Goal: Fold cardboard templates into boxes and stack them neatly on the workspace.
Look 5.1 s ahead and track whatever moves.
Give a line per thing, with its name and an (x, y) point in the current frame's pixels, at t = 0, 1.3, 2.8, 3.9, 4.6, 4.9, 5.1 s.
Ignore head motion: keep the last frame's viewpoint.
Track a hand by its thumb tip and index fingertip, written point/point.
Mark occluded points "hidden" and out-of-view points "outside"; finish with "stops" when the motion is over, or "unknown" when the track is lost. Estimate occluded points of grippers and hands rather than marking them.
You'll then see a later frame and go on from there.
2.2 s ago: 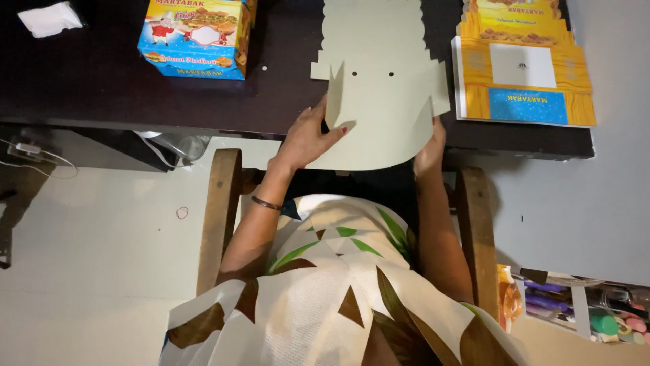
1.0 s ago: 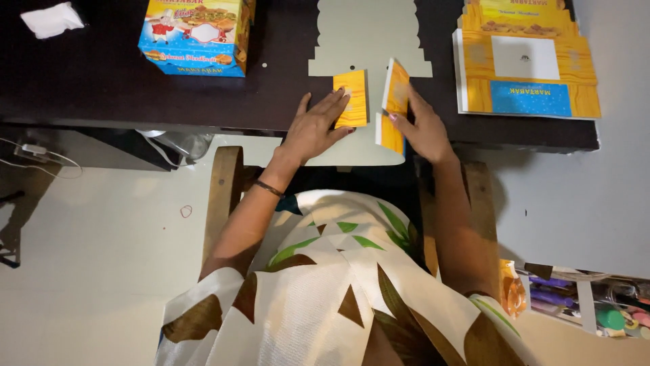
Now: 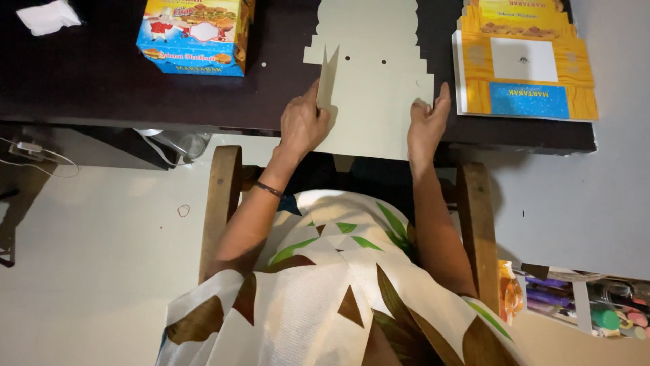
cardboard Martabak box template: (366, 67) (365, 65) (369, 54) stops
left hand: (322, 112)/(318, 83) (354, 127)/(340, 86) (361, 98)/(340, 61) (294, 110)/(295, 65) (305, 134)/(311, 119) (316, 125)/(315, 121) (306, 128)/(316, 112)
right hand: (417, 105)/(448, 85) (374, 124)/(394, 90) (370, 104)/(392, 75) (439, 134)/(448, 105) (398, 147)/(390, 125) (400, 150)/(393, 109) (398, 149)/(394, 111)

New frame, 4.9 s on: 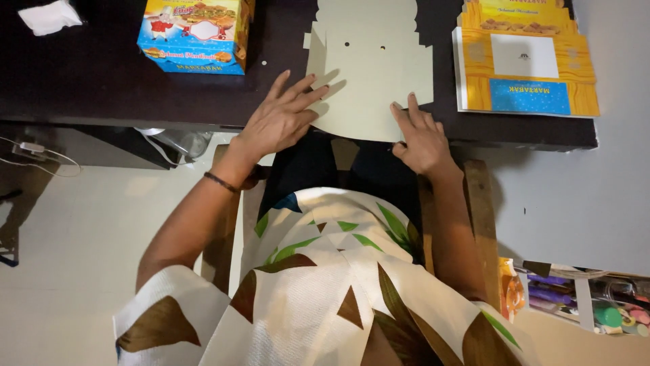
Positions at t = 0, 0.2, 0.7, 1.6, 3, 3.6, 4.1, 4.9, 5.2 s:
left hand: (315, 121)/(315, 117) (306, 125)/(316, 109) (302, 114)/(314, 96) (310, 64)/(300, 82) (382, 111)/(375, 76) (377, 108)/(366, 72) (316, 80)/(299, 58) (328, 86)/(305, 55) (314, 82)/(293, 50)
right hand: (400, 145)/(392, 105) (397, 145)/(393, 107) (404, 135)/(401, 104) (426, 76)/(439, 94) (391, 79)/(396, 63) (380, 91)/(401, 63) (407, 86)/(420, 65) (387, 95)/(410, 65) (389, 105)/(412, 66)

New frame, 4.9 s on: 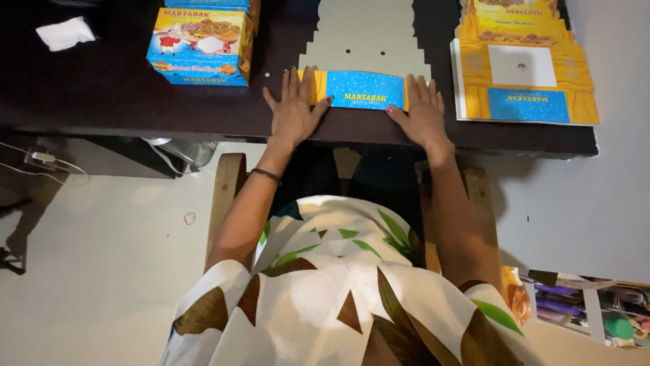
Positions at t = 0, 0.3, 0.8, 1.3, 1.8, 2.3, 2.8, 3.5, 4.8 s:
cardboard Martabak box template: (366, 56) (363, 60) (362, 62) (374, 65) (365, 71) (361, 75) (357, 74) (356, 73) (363, 79)
left hand: (330, 97)/(308, 67) (317, 93)/(296, 63) (309, 97)/(279, 68) (327, 106)/(285, 69) (290, 88)/(307, 116) (327, 70)/(322, 70) (291, 93)/(308, 107) (296, 107)/(285, 104) (337, 127)/(338, 125)
right hand: (389, 106)/(411, 76) (391, 115)/(413, 77) (418, 111)/(404, 106) (410, 117)/(402, 128) (420, 107)/(414, 120) (418, 112)/(401, 111) (418, 114)/(410, 95) (422, 115)/(417, 102) (397, 129)/(399, 124)

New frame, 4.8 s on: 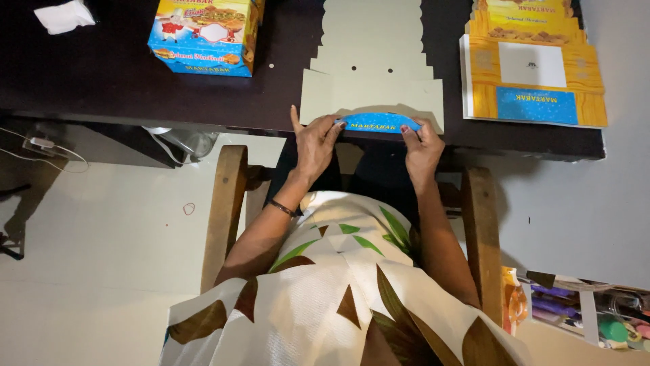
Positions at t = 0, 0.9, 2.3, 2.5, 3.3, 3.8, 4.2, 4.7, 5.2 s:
left hand: (343, 123)/(344, 121) (346, 125)/(342, 105) (303, 60)/(295, 59) (315, 48)/(302, 64) (319, 54)/(311, 53) (316, 58)/(307, 67) (319, 57)/(321, 46) (357, 91)/(341, 59) (358, 99)/(343, 58)
right hand: (404, 126)/(406, 122) (409, 125)/(420, 99) (446, 62)/(449, 53) (426, 58)/(432, 53) (408, 65)/(431, 46) (410, 63)/(422, 66) (407, 59)/(414, 56) (385, 88)/(400, 66) (375, 100)/(391, 68)

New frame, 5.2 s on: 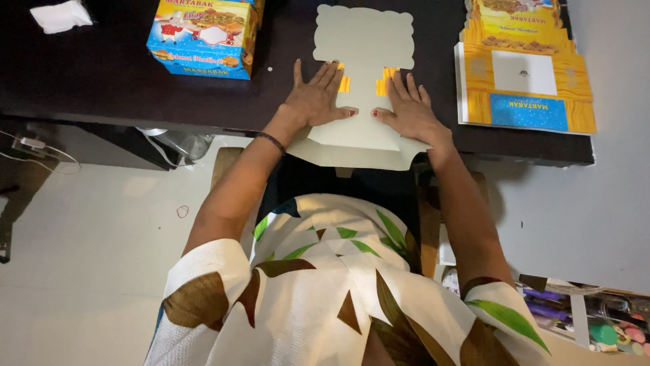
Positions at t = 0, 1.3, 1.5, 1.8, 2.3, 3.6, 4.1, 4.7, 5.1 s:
cardboard Martabak box template: (363, 91) (371, 106) (370, 109) (364, 118) (366, 126) (364, 134) (361, 137) (361, 145) (365, 140)
left hand: (357, 110)/(342, 68) (328, 41)/(323, 58) (324, 40)/(323, 52) (325, 42)/(320, 55) (315, 54)/(306, 60) (343, 69)/(345, 60) (348, 89)/(339, 72) (337, 98)/(338, 78) (344, 91)/(336, 52)
right hand: (374, 110)/(390, 79) (422, 56)/(415, 62) (429, 53)/(423, 54) (417, 62)/(419, 58) (414, 69)/(418, 65) (397, 82)/(402, 83) (376, 107)/(397, 81) (378, 112)/(394, 86) (399, 95)/(419, 60)

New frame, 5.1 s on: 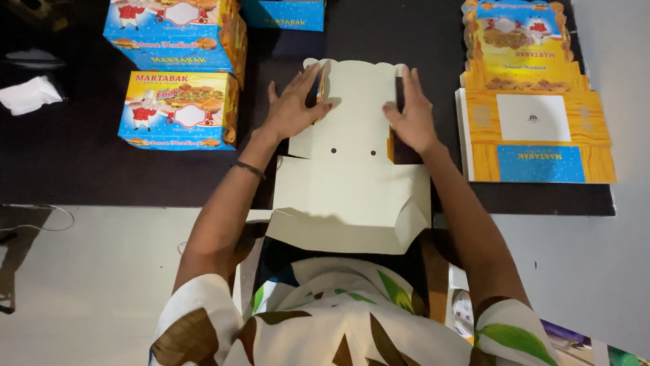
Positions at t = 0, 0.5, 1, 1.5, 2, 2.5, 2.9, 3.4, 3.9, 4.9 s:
cardboard Martabak box template: (353, 156) (355, 155) (354, 157) (356, 156) (356, 149) (351, 142) (347, 149) (347, 149) (343, 172) (336, 185)
left hand: (330, 105)/(319, 64) (321, 82)/(325, 54) (329, 82)/(330, 58) (327, 74)/(329, 68) (333, 81)/(334, 75) (307, 68)/(310, 56) (282, 113)/(297, 106) (224, 162)/(239, 152) (255, 178)/(264, 161) (274, 207)/(273, 170)
right hand: (387, 104)/(405, 66) (397, 87)/(395, 62) (384, 84)/(386, 61) (392, 83)/(392, 75) (397, 97)/(388, 84) (402, 66)/(406, 51) (449, 101)/(455, 82) (438, 189)/(443, 171) (429, 224)/(435, 196) (416, 223)/(435, 195)

